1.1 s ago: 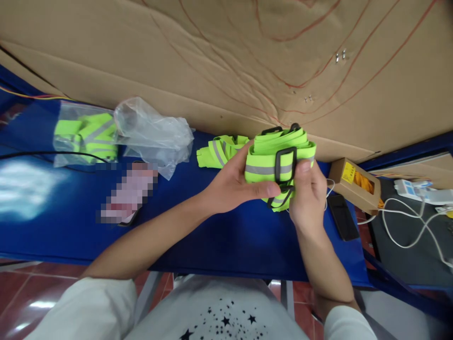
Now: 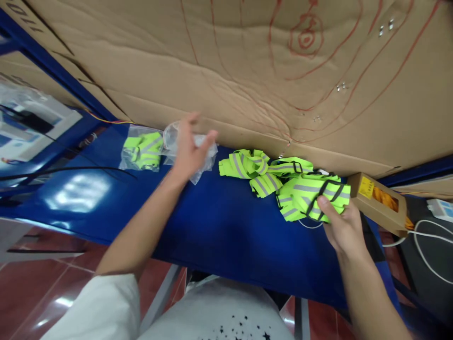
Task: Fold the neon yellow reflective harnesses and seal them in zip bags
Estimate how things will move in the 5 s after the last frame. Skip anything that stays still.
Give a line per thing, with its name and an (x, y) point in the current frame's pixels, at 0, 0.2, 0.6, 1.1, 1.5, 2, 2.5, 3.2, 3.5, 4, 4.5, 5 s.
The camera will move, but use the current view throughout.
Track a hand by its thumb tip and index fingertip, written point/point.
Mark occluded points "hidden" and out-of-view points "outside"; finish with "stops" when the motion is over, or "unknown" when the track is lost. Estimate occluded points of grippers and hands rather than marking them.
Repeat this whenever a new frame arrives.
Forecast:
folded neon yellow reflective harness: (320, 197) (322, 204) (306, 216) (281, 249) (271, 266) (277, 257) (278, 259) (293, 245) (287, 246) (281, 252) (282, 260) (279, 251)
clear plastic zip bag: hidden (175, 139) (237, 184) (223, 231) (227, 233) (243, 221) (241, 225) (243, 225) (242, 228) (239, 236) (241, 244) (243, 238)
left hand: (219, 137)/(204, 119) (184, 128)/(170, 128) (257, 223)/(278, 226) (221, 195)/(223, 183) (213, 193)/(207, 200) (226, 216)/(223, 214) (211, 198)/(208, 198) (258, 254)/(271, 214) (262, 258)/(281, 224) (271, 280)/(278, 223) (275, 286)/(280, 229) (279, 278)/(283, 217)
right hand: (316, 199)/(316, 186) (322, 200)/(319, 192) (311, 213)/(306, 199) (288, 257)/(273, 233) (281, 278)/(261, 246) (283, 261)/(268, 235) (278, 261)/(271, 241) (296, 242)/(290, 228) (283, 244)/(279, 233) (278, 241)/(282, 238) (274, 241)/(274, 245) (277, 238)/(275, 229)

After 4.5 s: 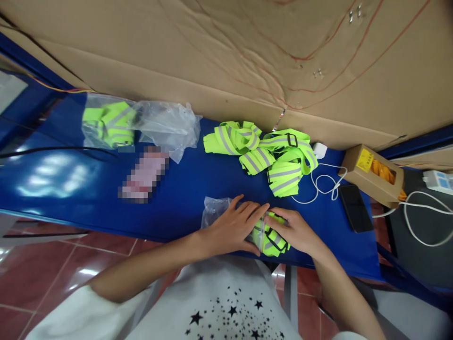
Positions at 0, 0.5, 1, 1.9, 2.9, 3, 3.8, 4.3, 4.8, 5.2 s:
folded neon yellow reflective harness: (271, 235) (268, 228) (260, 212) (252, 213) (254, 213) (251, 216) (231, 221) (235, 212) (235, 215) (231, 202)
clear plastic zip bag: (230, 222) (231, 216) (225, 208) (225, 211) (226, 213) (224, 217) (232, 221) (237, 208) (237, 210) (234, 197)
left hand: (264, 258)/(271, 207) (268, 253)/(273, 195) (256, 237)/(267, 193) (255, 233)/(267, 190) (258, 236)/(273, 193) (257, 233)/(268, 189) (252, 217)/(260, 203) (256, 194)/(258, 180) (239, 189)/(235, 181) (241, 189)/(247, 166)
right hand: (264, 218)/(264, 222) (266, 216)/(264, 207) (253, 222)/(257, 201) (253, 214)/(253, 194) (259, 211)/(260, 205) (258, 211)/(258, 205) (255, 215)/(244, 199) (258, 198)/(260, 199) (268, 194)/(278, 199) (264, 201)/(261, 186)

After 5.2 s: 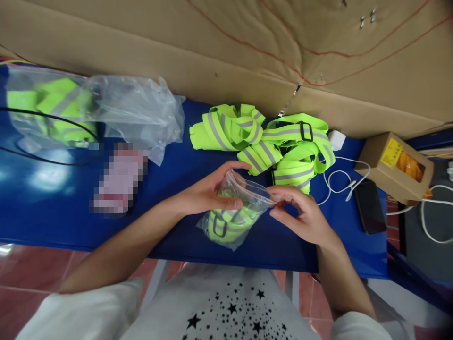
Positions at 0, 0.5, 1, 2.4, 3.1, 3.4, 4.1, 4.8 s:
folded neon yellow reflective harness: (231, 219) (235, 218) (235, 212) (237, 218) (238, 225) (237, 230) (237, 237) (237, 235)
clear plastic zip bag: (234, 211) (238, 209) (239, 203) (241, 210) (240, 219) (240, 223) (239, 229) (239, 228)
left hand: (243, 204)/(249, 168) (243, 186)/(254, 184) (239, 173)/(249, 175) (237, 173)/(252, 172) (242, 179)/(258, 177) (245, 183)/(261, 180) (252, 194)/(265, 189) (250, 195)/(262, 194)
right hand: (272, 215)/(268, 198) (276, 203)/(280, 189) (279, 199)/(281, 197) (275, 197)/(279, 202) (271, 203)/(275, 207) (269, 205)/(272, 208) (263, 208)/(266, 212) (262, 209)/(264, 211)

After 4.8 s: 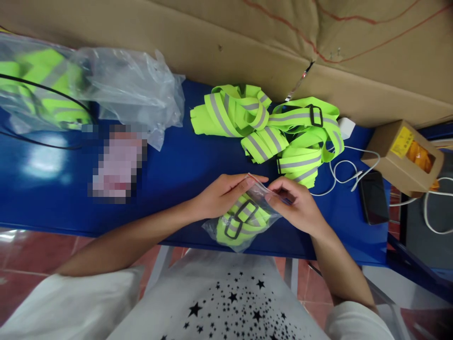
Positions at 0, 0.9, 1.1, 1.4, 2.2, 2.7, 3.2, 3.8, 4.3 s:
folded neon yellow reflective harness: (241, 222) (239, 227) (239, 228) (241, 221) (28, 145) (20, 150) stops
clear plastic zip bag: (243, 215) (240, 223) (241, 224) (243, 215) (27, 138) (24, 143) stops
loose neon yellow reflective harness: (299, 137) (299, 137) (299, 137) (299, 137) (299, 137) (299, 137) (299, 137) (294, 143) (281, 162)
left hand: (255, 181)/(267, 181) (260, 190)/(259, 193) (261, 195)/(260, 195) (268, 218)/(268, 171) (22, 135)/outside (126, 84)/(102, 57) (231, 143)/(228, 113) (242, 174)/(262, 160) (255, 209)/(259, 171)
right hand: (266, 196)/(268, 198) (261, 200)/(264, 201) (263, 200)/(260, 201) (273, 194)/(268, 192) (262, 204)/(252, 197) (267, 197)/(258, 192) (266, 192)/(260, 193) (251, 161)/(259, 138) (286, 178)/(266, 164)

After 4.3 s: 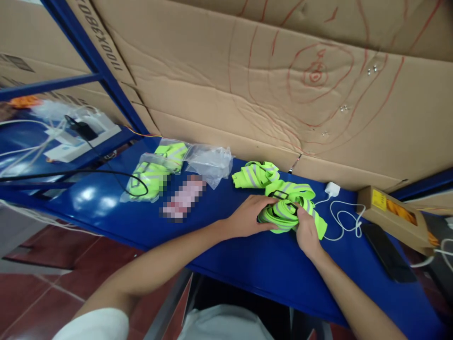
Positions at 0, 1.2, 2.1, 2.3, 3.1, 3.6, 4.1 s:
loose neon yellow reflective harness: (292, 208) (278, 218) (292, 208) (291, 205) (285, 211) (294, 210) (292, 210)
left hand: (277, 232)/(278, 203) (259, 191)/(257, 214) (270, 237)/(267, 226) (262, 225)/(267, 214) (244, 209)/(255, 194) (260, 221)/(267, 213) (257, 225)/(264, 217)
right hand: (297, 209)/(282, 202) (279, 219)/(269, 198) (302, 212)/(298, 199) (306, 212)/(302, 196) (292, 218)/(286, 199) (260, 235)/(262, 220) (265, 231)/(268, 216)

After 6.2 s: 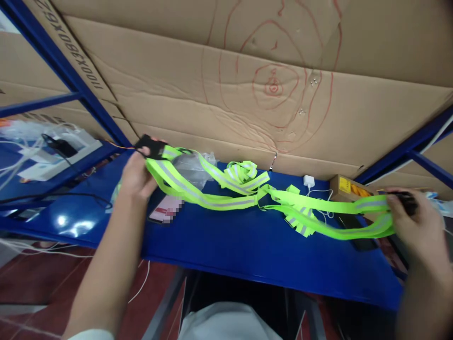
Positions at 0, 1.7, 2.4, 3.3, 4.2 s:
loose neon yellow reflective harness: (263, 195) (261, 217) (256, 219) stops
left hand: (151, 142)/(157, 145) (182, 160)/(176, 150) (264, 205)/(263, 197) (265, 206)/(262, 202) (263, 209)/(259, 210)
right hand: (384, 197)/(385, 190) (360, 200)/(364, 174) (280, 201)/(276, 177) (276, 201)/(273, 178) (264, 221)/(264, 185)

